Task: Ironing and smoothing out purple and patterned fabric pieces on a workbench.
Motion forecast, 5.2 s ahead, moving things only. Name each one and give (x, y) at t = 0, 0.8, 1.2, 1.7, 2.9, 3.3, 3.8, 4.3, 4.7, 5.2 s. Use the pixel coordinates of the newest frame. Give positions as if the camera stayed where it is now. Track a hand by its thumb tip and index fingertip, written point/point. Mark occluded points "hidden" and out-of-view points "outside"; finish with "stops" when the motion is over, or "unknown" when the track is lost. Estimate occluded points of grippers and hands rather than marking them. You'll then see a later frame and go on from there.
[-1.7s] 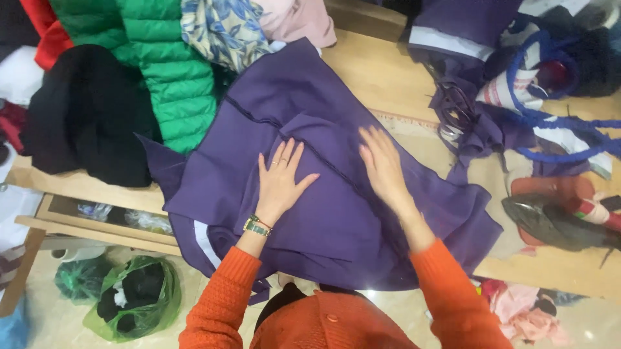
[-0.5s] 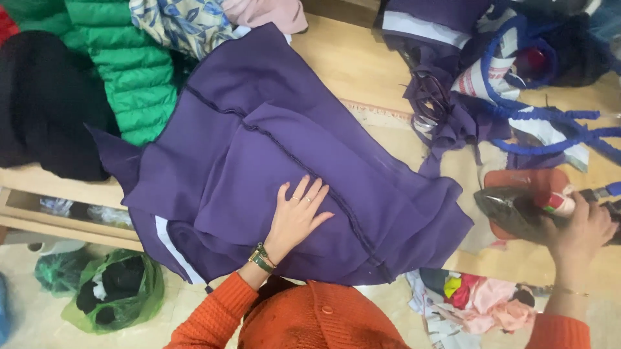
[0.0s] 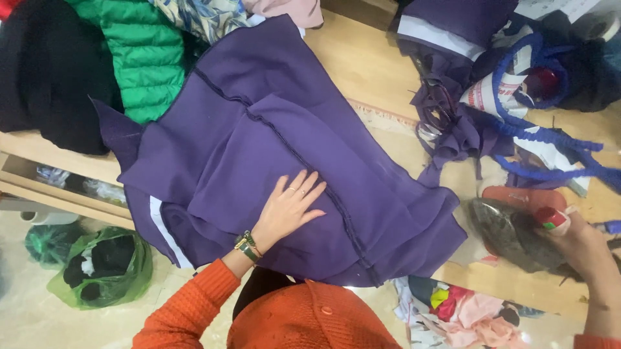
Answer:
purple garment with white strip: (277, 170) (256, 158) (247, 159) (255, 161) (255, 158) (274, 154) (281, 166) (272, 174) (268, 169) (280, 192)
steam iron with red handle: (529, 236) (355, 217) (313, 181) (288, 153) (315, 180) (439, 272) (534, 225) (523, 226) stops
left hand: (325, 212)/(323, 183) (297, 183)/(296, 156) (261, 147)/(263, 127) (231, 114)/(254, 120) (231, 124)/(242, 116) (330, 209)/(330, 176) (331, 208)/(330, 172) (275, 198)/(270, 181) (295, 205)/(287, 207) (341, 267)/(337, 254)
right hand: (538, 233)/(563, 213) (357, 211)/(374, 192) (313, 173)/(332, 154) (282, 132)/(302, 123) (297, 161)/(316, 146) (442, 248)/(444, 237) (558, 196)/(560, 193) (422, 163)/(420, 159) (355, 159)/(356, 158) (412, 225)/(412, 217)

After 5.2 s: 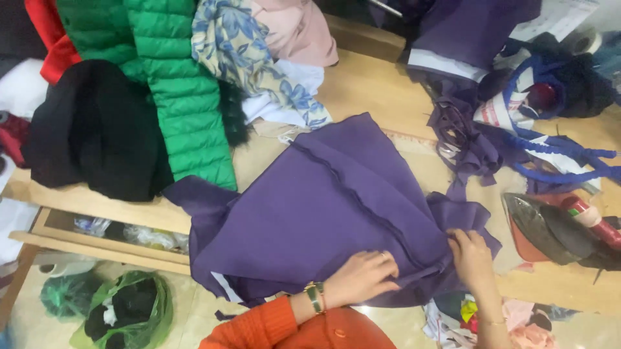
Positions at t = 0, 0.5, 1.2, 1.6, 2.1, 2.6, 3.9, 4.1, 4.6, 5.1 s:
purple garment with white strip: (320, 218) (325, 218) (322, 259) (345, 262) (113, 232) (273, 159) (259, 168) stops
left hand: (398, 286)/(391, 274) (254, 212)/(236, 202) (323, 277)/(291, 220) (255, 245)/(261, 225) (184, 173)/(164, 146) (336, 29)/(370, 4) (315, 260)/(330, 235) (318, 263)/(325, 236) (338, 233)/(337, 200) (329, 233)/(330, 199)
right hand: (451, 237)/(449, 230) (366, 166)/(356, 151) (362, 218)/(375, 228) (436, 303)/(443, 288) (288, 346)/(299, 342) (427, 236)/(422, 232) (360, 262)/(359, 259) (361, 266)/(364, 264) (396, 194)/(398, 201) (400, 232)/(404, 214)

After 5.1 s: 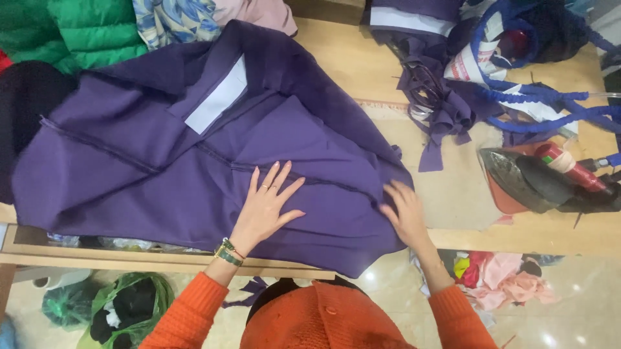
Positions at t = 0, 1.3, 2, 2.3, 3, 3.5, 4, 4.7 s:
steam iron with red handle: (540, 177) (540, 177) (540, 177) (540, 177) (509, 199) (416, 212) (349, 198) (388, 204)
left hand: (306, 215)/(303, 180) (348, 213)/(335, 181) (360, 205)/(344, 186) (374, 215)/(364, 192) (366, 215)/(356, 186) (354, 215)/(347, 188) (276, 196)/(268, 172) (267, 190)/(263, 171)
right hand: (380, 204)/(383, 186) (385, 177)/(384, 168) (382, 223)/(384, 211) (534, 188)/(572, 163) (514, 189)/(522, 159) (413, 205)/(428, 190) (340, 191)/(359, 174) (384, 203)/(403, 185)

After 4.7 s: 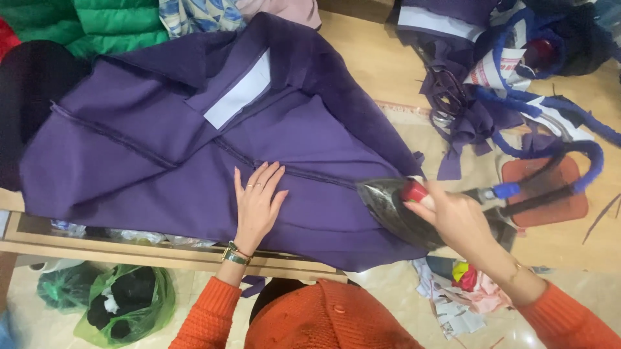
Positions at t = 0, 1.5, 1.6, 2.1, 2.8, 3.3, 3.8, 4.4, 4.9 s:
purple garment with white strip: (233, 145) (250, 150) (252, 149) (253, 154) (213, 156) (218, 158) (221, 154) (222, 151) (226, 150)
steam iron with red handle: (415, 211) (450, 228) (484, 234) (551, 207) (559, 211) stops
left hand: (288, 189)/(284, 168) (325, 182)/(313, 165) (326, 180)/(312, 161) (278, 156)/(274, 158) (350, 248)/(354, 217) (353, 250)/(363, 241) (298, 185)/(292, 163) (290, 163)/(281, 137) (369, 212)/(366, 187)
right hand: (408, 209)/(428, 192) (441, 218)/(444, 205) (486, 208)/(482, 207) (581, 174)/(578, 185) (366, 159)/(367, 153) (370, 125)/(378, 117) (397, 165)/(400, 167) (393, 154)/(396, 150) (375, 221)/(395, 184)

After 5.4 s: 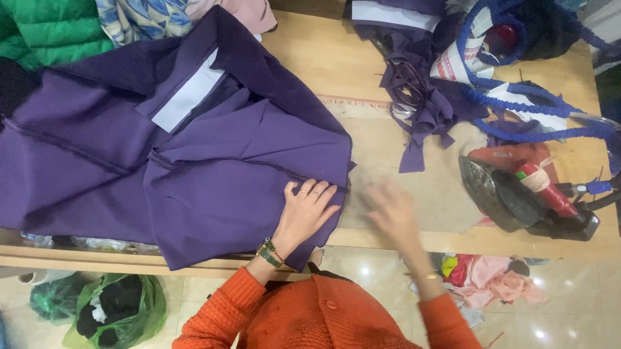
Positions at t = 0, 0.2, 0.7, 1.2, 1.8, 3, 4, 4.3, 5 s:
purple garment with white strip: (180, 145) (178, 147) (179, 151) (179, 142) (172, 142) (160, 147) (156, 145) (155, 149) (162, 155)
steam iron with red handle: (519, 196) (517, 191) (510, 198) (409, 223) (408, 232) (306, 199) (275, 196) (257, 194) (293, 208)
left hand: (338, 207)/(335, 188) (339, 205)/(332, 189) (342, 207)/(333, 186) (339, 209)/(335, 190) (342, 213)/(342, 191) (211, 155)/(209, 144) (226, 164)/(233, 152) (211, 157)/(215, 137) (210, 157)/(217, 139)
right hand: (366, 212)/(366, 188) (499, 182)/(534, 160) (506, 190)/(522, 176) (412, 218)/(418, 188) (411, 226)/(425, 210) (309, 188)/(330, 180) (288, 193)/(311, 180) (273, 190)/(298, 177) (307, 197)/(332, 182)

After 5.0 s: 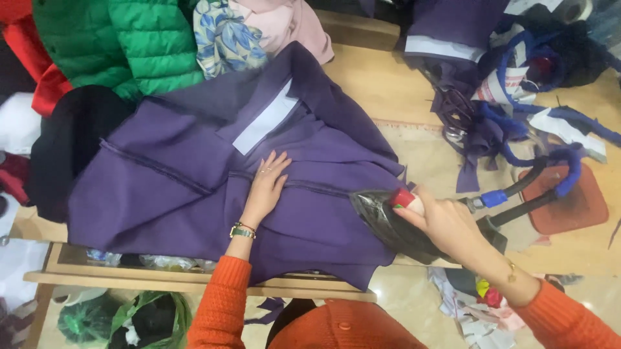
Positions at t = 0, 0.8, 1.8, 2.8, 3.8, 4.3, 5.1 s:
purple garment with white strip: (243, 174) (256, 174) (251, 180) (261, 178) (255, 182) (267, 178) (255, 194)
steam iron with red handle: (408, 223) (448, 221) (404, 210) (535, 231) (562, 210) stops
left hand: (285, 177)/(293, 160) (316, 189)/(311, 176) (310, 227)/(291, 206) (395, 217)/(382, 190) (373, 250)/(378, 240) (283, 181)/(256, 153) (279, 180)/(278, 177)
right hand: (400, 213)/(418, 200) (420, 217)/(431, 198) (364, 187)/(375, 171) (542, 202)/(545, 210) (369, 144)/(367, 114) (463, 155)/(442, 139) (421, 211)/(436, 188)

